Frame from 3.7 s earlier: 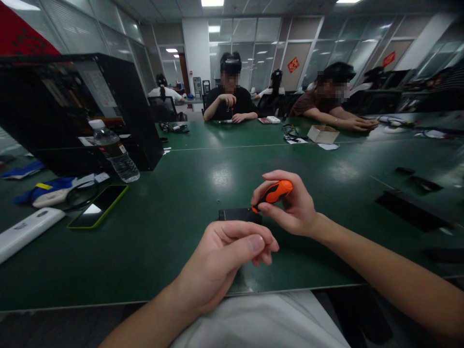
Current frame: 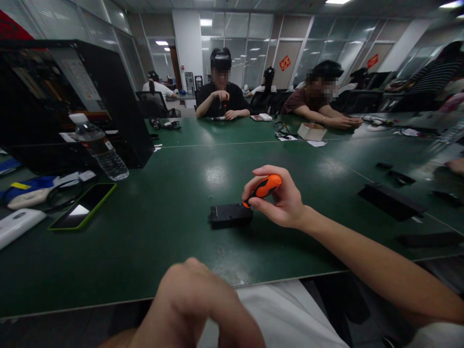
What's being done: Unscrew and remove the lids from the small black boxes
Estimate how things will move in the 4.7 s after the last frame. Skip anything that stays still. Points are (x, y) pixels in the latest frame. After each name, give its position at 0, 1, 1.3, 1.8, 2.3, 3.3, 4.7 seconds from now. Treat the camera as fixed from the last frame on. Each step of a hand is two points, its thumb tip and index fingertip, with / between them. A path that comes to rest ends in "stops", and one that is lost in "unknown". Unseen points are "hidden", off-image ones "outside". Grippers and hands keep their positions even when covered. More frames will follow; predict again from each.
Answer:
orange and black screwdriver: (259, 190) (266, 173) (269, 173) (268, 173) (266, 174) (267, 175) (258, 181)
left hand: outside (214, 236)/(211, 248) (217, 213)/(217, 181) (240, 225)/(240, 203) (239, 220)/(238, 205) stops
right hand: (249, 205)/(254, 176) (264, 167)/(266, 154) (266, 162)/(268, 153) (266, 163)/(267, 155) (263, 164)/(264, 157) (263, 163)/(265, 157) (255, 173)/(259, 172)

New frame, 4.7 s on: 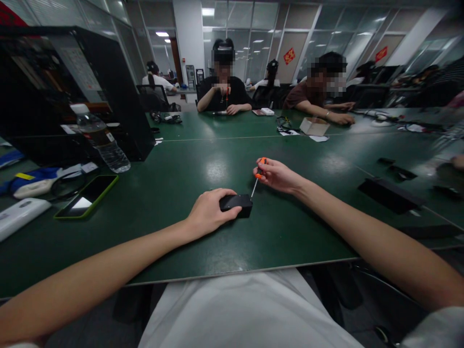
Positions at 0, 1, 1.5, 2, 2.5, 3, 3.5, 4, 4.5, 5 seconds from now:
orange and black screwdriver: (258, 174) (274, 198) (254, 193) (248, 193) (255, 186) (252, 187) (258, 189) (261, 190) (252, 192) (249, 192)
right hand: (255, 166)/(259, 166) (266, 202)/(280, 206) (251, 197)/(250, 193) (250, 198)/(244, 193) (257, 190)/(249, 187) (254, 193)/(248, 190) (259, 194)/(253, 191) (263, 193)/(257, 191) (255, 196)/(250, 191) (250, 198)/(244, 195)

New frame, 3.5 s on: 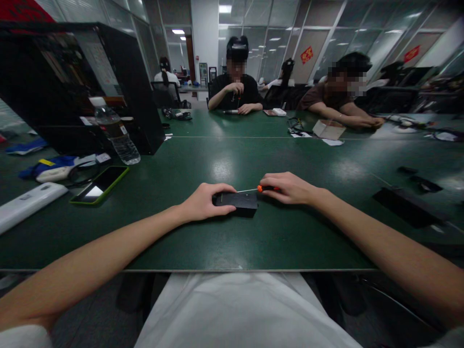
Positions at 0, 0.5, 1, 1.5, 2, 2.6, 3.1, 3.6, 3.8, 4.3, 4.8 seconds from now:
orange and black screwdriver: (263, 189) (267, 190) (257, 190) (253, 191) (251, 192) (251, 187) (248, 188) (248, 189) stops
right hand: (265, 193)/(258, 191) (269, 193)/(262, 190) (259, 195)/(255, 190) (255, 197)/(249, 193) (251, 197)/(245, 195) (253, 187)/(244, 186) (251, 190)/(241, 190) stops

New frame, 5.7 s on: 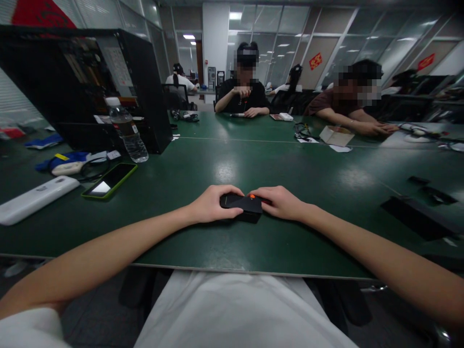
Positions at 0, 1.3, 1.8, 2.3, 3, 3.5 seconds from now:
orange and black screwdriver: (254, 196) (239, 220) stops
small black box with green circuit board: (244, 209) (238, 208) (323, 135) (362, 177) (367, 179) (367, 179)
flat black box lid: (244, 202) (220, 170) (232, 182) (237, 191) (241, 192) (376, 155)
left hand: (242, 212)/(244, 199) (214, 164)/(222, 174) (227, 176)/(231, 182) (237, 185)/(238, 190) (242, 200)/(240, 190) (243, 202)/(242, 202)
right hand: (259, 203)/(248, 199) (248, 217)/(240, 196) (319, 149)/(327, 130) (332, 154)/(342, 149) (251, 188)/(247, 190) (369, 158)/(379, 157)

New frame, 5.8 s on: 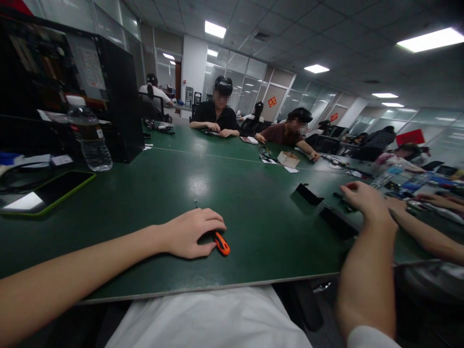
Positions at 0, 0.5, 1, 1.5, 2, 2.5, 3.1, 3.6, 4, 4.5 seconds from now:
orange and black screwdriver: (218, 239) (220, 231) (210, 203) (217, 200) (250, 186) (242, 186) (248, 186) (252, 190) (242, 187) (248, 190)
small closed black box: (339, 223) (316, 225) (218, 230) stops
left hand: (213, 248)/(227, 234) (218, 233)/(222, 228) (212, 208)/(216, 202) (217, 215)/(221, 205) (223, 239)/(229, 222) stops
right hand: (338, 189)/(341, 192) (321, 224)/(331, 226) (233, 230)/(232, 215) (221, 203)/(221, 203) (246, 186)/(248, 186) (237, 186)/(240, 186) (247, 188)/(249, 187) (247, 190)/(250, 192) (231, 185)/(234, 190) (241, 184)/(244, 188)

